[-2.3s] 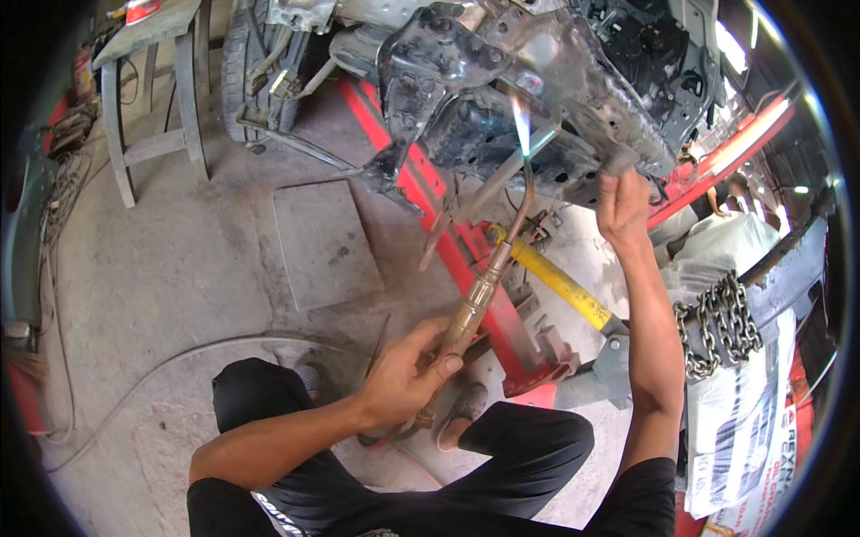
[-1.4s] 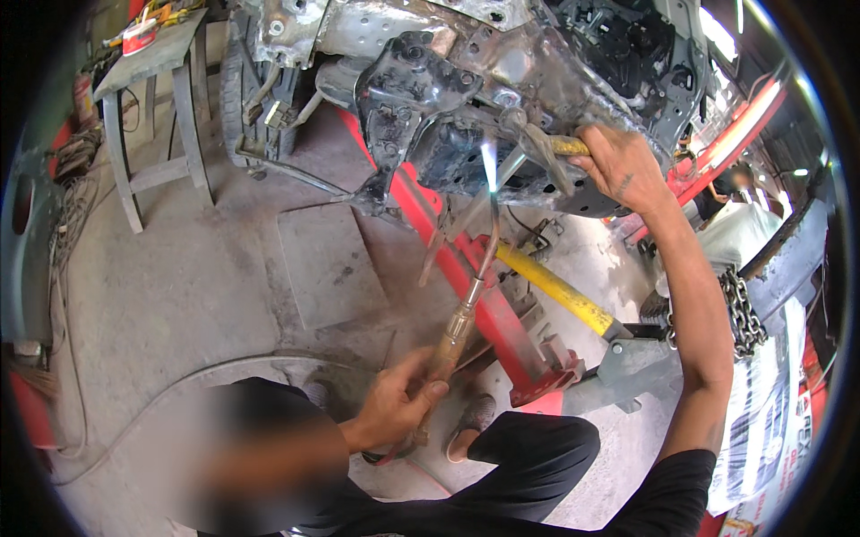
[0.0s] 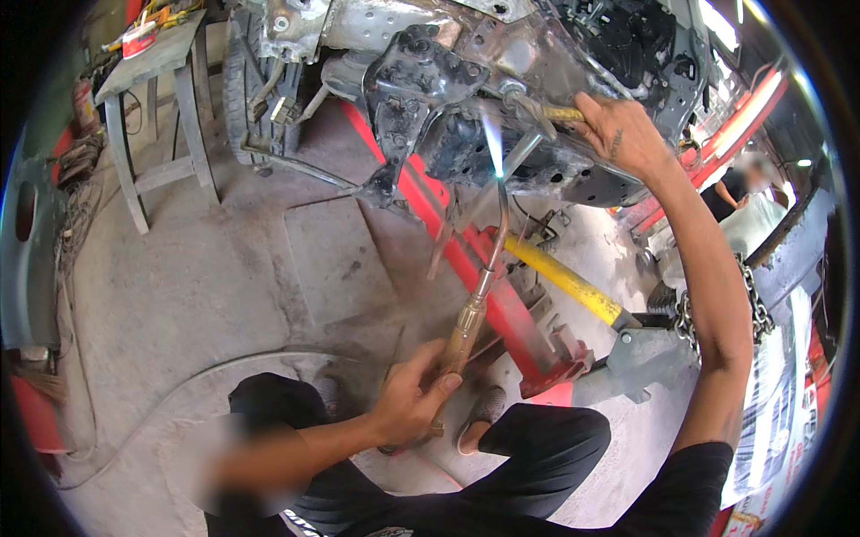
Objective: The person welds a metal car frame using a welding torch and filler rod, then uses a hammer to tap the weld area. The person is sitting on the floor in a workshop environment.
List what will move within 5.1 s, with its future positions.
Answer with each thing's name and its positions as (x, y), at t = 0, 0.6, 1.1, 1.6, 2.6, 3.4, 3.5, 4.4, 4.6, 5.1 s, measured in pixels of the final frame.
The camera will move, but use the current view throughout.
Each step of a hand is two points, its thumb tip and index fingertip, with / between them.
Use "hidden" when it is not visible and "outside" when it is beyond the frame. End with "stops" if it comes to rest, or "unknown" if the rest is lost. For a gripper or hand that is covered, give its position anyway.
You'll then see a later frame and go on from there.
brass welding torch: (472, 317) (474, 311) (496, 246) (503, 213) (504, 216) (465, 264) (470, 262) (514, 234) (516, 235) (501, 233)
yellow-handled hammer: (562, 115) (569, 119) (615, 150) (609, 158) (605, 144) (570, 129) (566, 122) (593, 214) (584, 222) (606, 251)
left hand: (455, 383)/(449, 347) (457, 374)/(453, 339) (482, 312)/(480, 281) (495, 275)/(492, 246) (496, 278)/(492, 247) (453, 329)/(449, 298) (459, 331)/(455, 300) (506, 289)/(506, 267) (506, 291)/(505, 267) (497, 287)/(492, 260)
right hand: (575, 128)/(593, 118) (575, 132)/(595, 127) (609, 164)/(620, 168) (601, 165)/(619, 171) (596, 153)/(612, 149) (570, 139)/(588, 133) (567, 132)/(586, 128) (585, 228)/(583, 231) (577, 241)/(578, 244) (595, 262)/(596, 241)

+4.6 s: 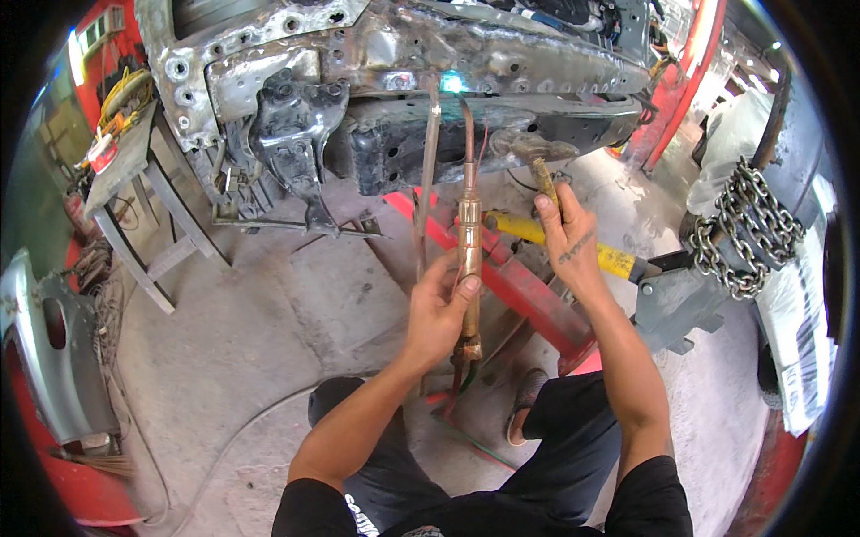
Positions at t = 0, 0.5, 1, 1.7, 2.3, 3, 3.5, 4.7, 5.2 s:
brass welding torch: (470, 219) (454, 222) (455, 219) (455, 215) (458, 217) (455, 216) (458, 212) (473, 227) (520, 259)
yellow-handled hammer: (544, 179) (580, 201) (557, 209) (545, 214) (541, 213) (540, 216) (541, 212) (531, 188) (499, 135)
thin copper filler rod: (482, 150) (465, 153) (466, 149) (465, 147) (469, 151) (467, 151) (468, 146) (487, 155) (553, 198)
left hand: (475, 280)/(472, 255) (463, 279)/(455, 252) (463, 278)/(455, 251) (465, 274)/(455, 246) (465, 275)/(459, 250) (465, 276)/(457, 249) (465, 270)/(461, 246) (476, 297)/(469, 262) (506, 335)/(503, 292)
right hand: (542, 202)/(548, 203) (568, 218)/(569, 194) (545, 236)/(541, 217) (539, 240)/(532, 223) (536, 242)/(531, 223) (535, 245)/(529, 228) (536, 240)/(531, 222) (524, 201)/(529, 190) (498, 155)/(511, 148)

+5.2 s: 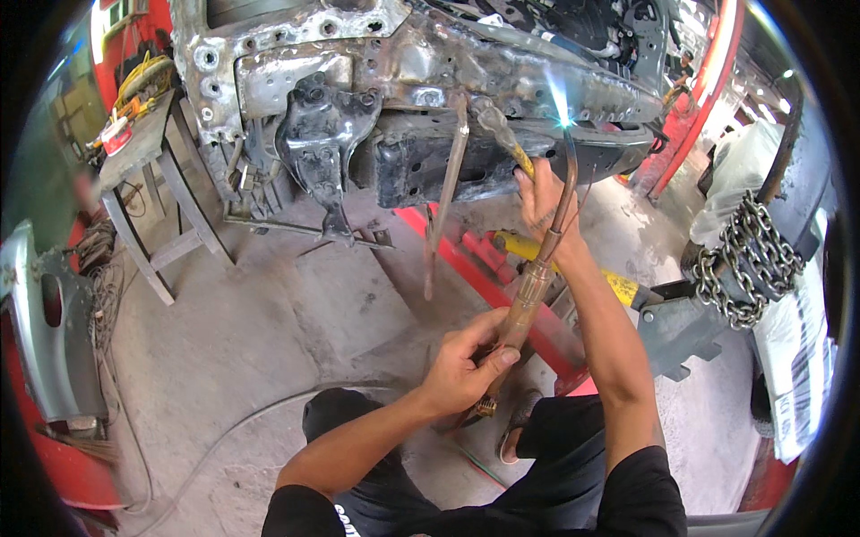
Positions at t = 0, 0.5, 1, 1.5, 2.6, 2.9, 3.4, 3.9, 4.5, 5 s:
brass welding torch: (535, 282) (540, 285) (540, 286) (547, 291) (514, 242) (510, 232) (508, 230) (509, 227) (513, 230) (516, 235)
yellow-handled hammer: (521, 158) (523, 162) (523, 163) (548, 174) (576, 255) (572, 265) stops
thin copper filler rod: (571, 226) (578, 228) (579, 227) (591, 228) (534, 182) (525, 177) (522, 174) (523, 170) (525, 176) (498, 271)
left hand: (515, 355)/(515, 313) (521, 356)/(520, 314) (519, 357)/(519, 313) (525, 357)/(526, 315) (511, 302)/(510, 278) (510, 285)/(507, 264) (509, 280)/(505, 257) (510, 281)/(506, 256) (511, 282)/(507, 259) (517, 284)/(511, 263)
right hand: (519, 178)/(531, 172) (522, 177)/(533, 176) (519, 180)/(533, 180) (530, 184)/(541, 183) (569, 264)/(564, 276) (567, 274)/(557, 286) (561, 275)/(554, 289) stops

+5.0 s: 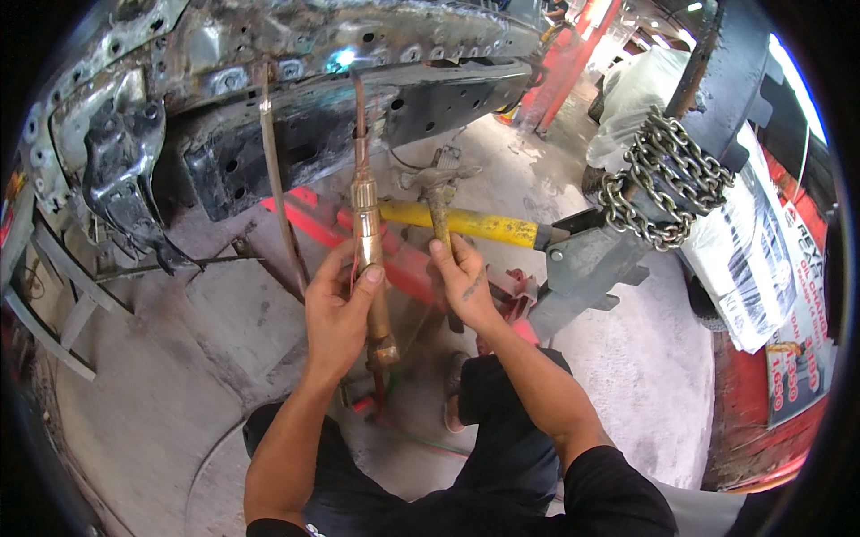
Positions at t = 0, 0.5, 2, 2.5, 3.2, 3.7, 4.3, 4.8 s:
brass welding torch: (365, 208) (365, 208) (357, 207) (355, 205) (350, 210) (294, 280) (295, 313) (307, 303)
yellow-handled hammer: (441, 226) (437, 225) (444, 222) (443, 222) (439, 213) (379, 142) (361, 127) (381, 135)
thin copper filler rod: (355, 255) (355, 259) (359, 133) (360, 129) (355, 129) (266, 237) (265, 266) (278, 253)
left hand: (378, 266)/(369, 241) (376, 267)/(367, 239) (370, 266)/(361, 240) (369, 267)/(360, 239) (367, 271)/(356, 242) (335, 357)/(314, 314) (341, 386)/(324, 346) (348, 379)/(339, 348)
right hand: (436, 241)/(434, 257) (432, 241)/(430, 256) (439, 243)/(435, 254) (439, 250)/(432, 249) (436, 231)/(429, 221) (367, 162)/(370, 161) (349, 146)/(358, 150) (357, 148)/(363, 153)

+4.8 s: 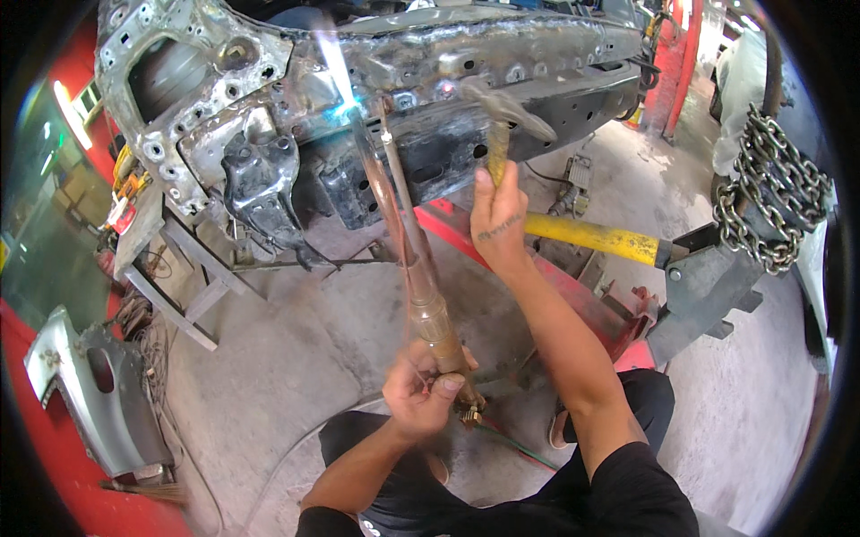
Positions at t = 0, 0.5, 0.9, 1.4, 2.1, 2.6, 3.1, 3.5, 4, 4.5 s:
brass welding torch: (427, 306) (418, 308) (430, 309) (429, 309) (427, 300) (424, 299) (450, 300) (449, 301) (395, 314) (455, 321)
yellow-handled hammer: (497, 156) (488, 161) (470, 150) (489, 156) (463, 155) (479, 151) (477, 151) (468, 183) (379, 161) (501, 338)
thin copper filler rod: (404, 262) (395, 266) (406, 274) (404, 276) (401, 273) (400, 271) (437, 302) (433, 300) (362, 277) (437, 298)
left hand: (453, 375)/(450, 348) (449, 376)/(441, 343) (455, 377)/(448, 346) (453, 375)/(447, 345) (454, 372)/(443, 334) (451, 374)/(435, 333) (462, 368)/(448, 326) (462, 367)/(448, 326) (430, 382)/(413, 340) (467, 393)/(456, 349)
right hand: (476, 169)/(482, 173) (479, 173)/(483, 175) (468, 171)/(477, 173) (472, 174)/(478, 177) (458, 169)/(472, 173) (467, 173)/(479, 175) (464, 173)/(477, 172) (454, 198)/(465, 191) (401, 191)/(424, 190) (502, 357)/(508, 352)

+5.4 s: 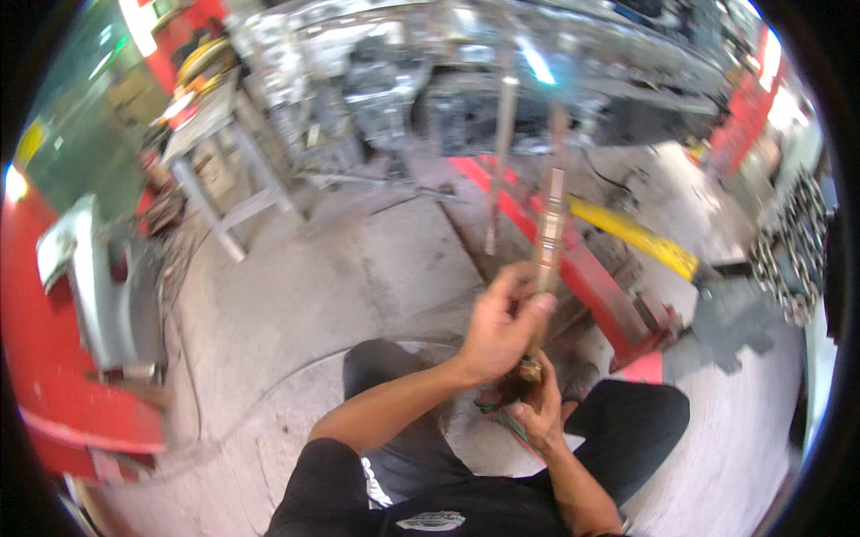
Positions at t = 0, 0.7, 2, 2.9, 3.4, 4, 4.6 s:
brass welding torch: (551, 231) (516, 306) (619, 269) (562, 186) (554, 166) stops
thin copper filler rod: hidden hidden hidden (431, 272) (433, 151) (447, 142) (444, 135)
left hand: (544, 301)/(541, 271) (487, 359)/(503, 334) (479, 391)/(481, 360) (432, 309)/(442, 279) (430, 200)/(448, 190) (438, 217)/(454, 211) (438, 209)/(453, 203)
right hand: (519, 407)/(530, 350) (488, 412)/(519, 364) (559, 414)/(599, 355) (574, 341)/(593, 274) (585, 317)/(592, 255) (579, 325)/(589, 266) (569, 326)/(587, 260)

